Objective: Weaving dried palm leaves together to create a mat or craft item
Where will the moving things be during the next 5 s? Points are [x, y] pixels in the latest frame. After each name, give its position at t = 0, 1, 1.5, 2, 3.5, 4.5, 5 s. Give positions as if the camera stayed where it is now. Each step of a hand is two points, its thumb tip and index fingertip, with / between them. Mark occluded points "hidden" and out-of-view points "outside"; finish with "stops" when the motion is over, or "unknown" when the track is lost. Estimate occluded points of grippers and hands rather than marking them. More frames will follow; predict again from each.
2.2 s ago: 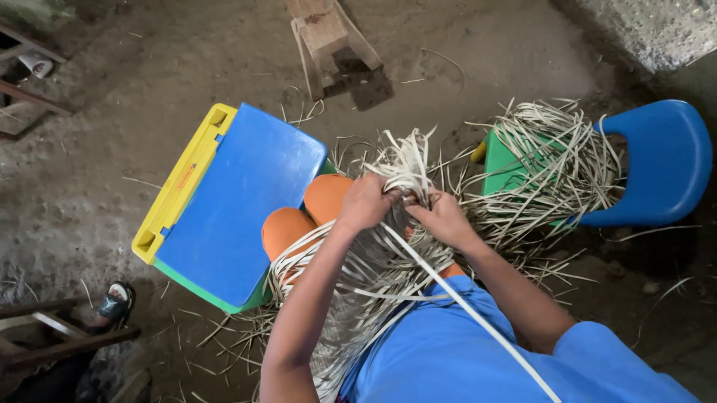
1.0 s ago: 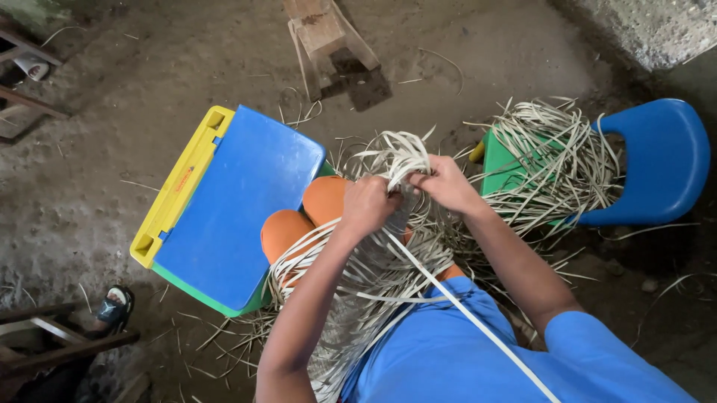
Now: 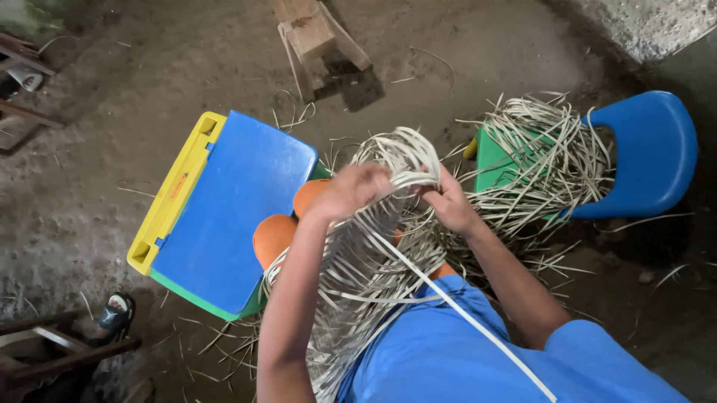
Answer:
left hand: [386, 181]/[385, 181] [459, 213]/[466, 169] [411, 172]/[413, 170] [407, 163]/[412, 162] [305, 103]/[288, 85] [346, 138]/[346, 137] [328, 98]/[328, 94]
right hand: [417, 190]/[413, 177] [425, 197]/[418, 196] [423, 202]/[430, 205] [407, 277]/[406, 277] [442, 205]/[452, 215] [429, 204]/[438, 214] [428, 219]/[432, 228]

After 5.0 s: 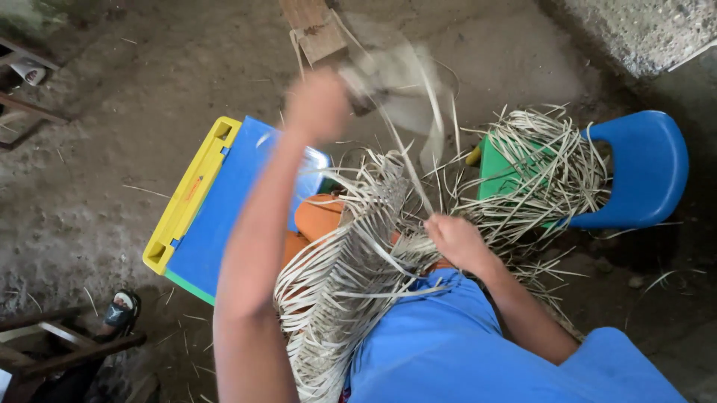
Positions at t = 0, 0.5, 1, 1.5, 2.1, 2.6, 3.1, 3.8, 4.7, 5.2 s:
woven palm leaf mat with loose strands: [354, 266] [354, 264] [356, 269] [352, 273] [342, 282] [342, 289] [339, 283] [338, 279] [339, 283] [347, 278]
left hand: [333, 107]/[333, 102] [332, 141]/[334, 137] [378, 190]/[377, 189] [370, 194]/[371, 187] [132, 146]/[149, 149] [145, 355]/[122, 344] [381, 208]/[371, 208] [387, 210]/[386, 212] [176, 285]/[167, 278] [363, 213]/[359, 217]
right hand: [429, 226]/[433, 234] [405, 211]/[406, 207] [393, 212]/[395, 208] [399, 201]/[399, 192] [396, 198]/[392, 200] [374, 192]/[370, 180] [366, 138]/[352, 102] [391, 204]/[389, 206] [394, 183]/[387, 175] [364, 201]/[361, 199]

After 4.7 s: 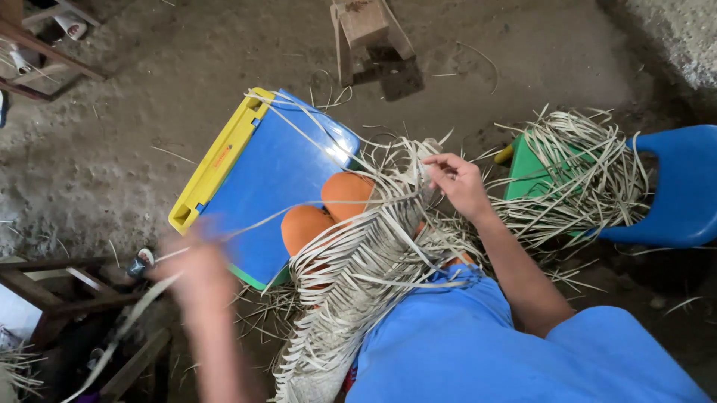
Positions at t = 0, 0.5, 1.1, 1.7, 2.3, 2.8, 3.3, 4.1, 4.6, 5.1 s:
left hand: [200, 247]/[192, 240] [392, 199]/[387, 203] [377, 201]/[380, 204] [381, 202]/[381, 205] [385, 198]/[384, 204] [387, 199]/[384, 200] [389, 200]/[392, 202] [390, 202]/[391, 206] [389, 202]/[387, 205] [391, 196]/[387, 200]
right hand: [429, 173]/[423, 163] [396, 187]/[393, 185] [386, 193]/[387, 189] [396, 215]/[398, 212] [411, 193]/[407, 189] [394, 211]/[395, 210] [400, 208]/[398, 211] [392, 191]/[399, 194] [399, 215]/[400, 209] [414, 199]/[415, 195]

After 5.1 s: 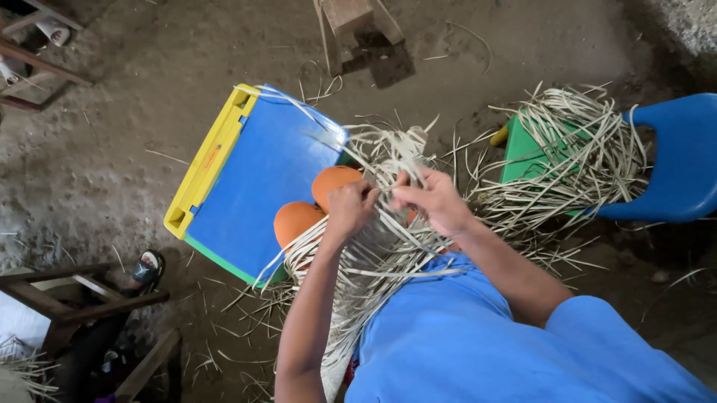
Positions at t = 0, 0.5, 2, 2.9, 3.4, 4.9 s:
right hand: [396, 196]/[397, 191] [388, 207]/[391, 207] [394, 210]/[397, 209] [390, 206]/[405, 213] [396, 204]/[398, 213] [405, 199]/[403, 178]

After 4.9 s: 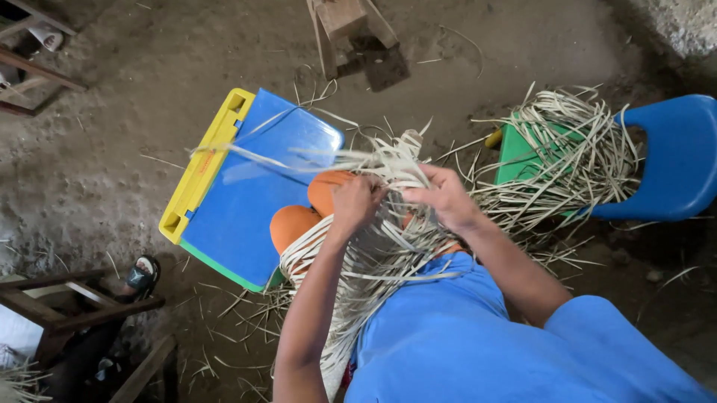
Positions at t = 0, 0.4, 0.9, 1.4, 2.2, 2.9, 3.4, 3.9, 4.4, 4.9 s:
right hand: [401, 201]/[398, 180] [392, 203]/[406, 217] [397, 208]/[404, 205] [399, 208]/[398, 207] [392, 184]/[411, 186] [403, 208]/[406, 206] [401, 204]/[409, 200] [407, 183]/[402, 180] [400, 186]/[407, 182] [405, 201]/[407, 197]

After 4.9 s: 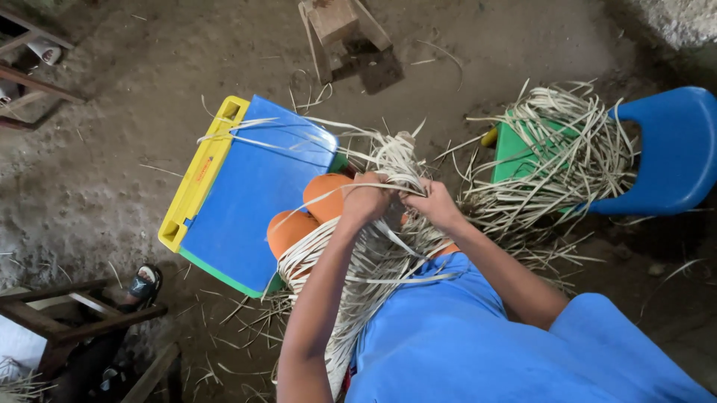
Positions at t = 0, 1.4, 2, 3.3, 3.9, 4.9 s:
woven palm leaf mat with loose strands: [364, 265] [366, 264] [366, 261] [368, 257] [349, 245] [366, 263]
left hand: [392, 191]/[392, 192] [396, 192]/[392, 192] [386, 187]/[388, 189] [395, 156]/[396, 133] [644, 248]/[620, 234] [408, 179]/[416, 171]
right hand: [402, 201]/[404, 196] [408, 186]/[409, 179] [413, 193]/[405, 182] [409, 188]/[409, 168] [409, 178]/[404, 162] [428, 220]/[443, 227]

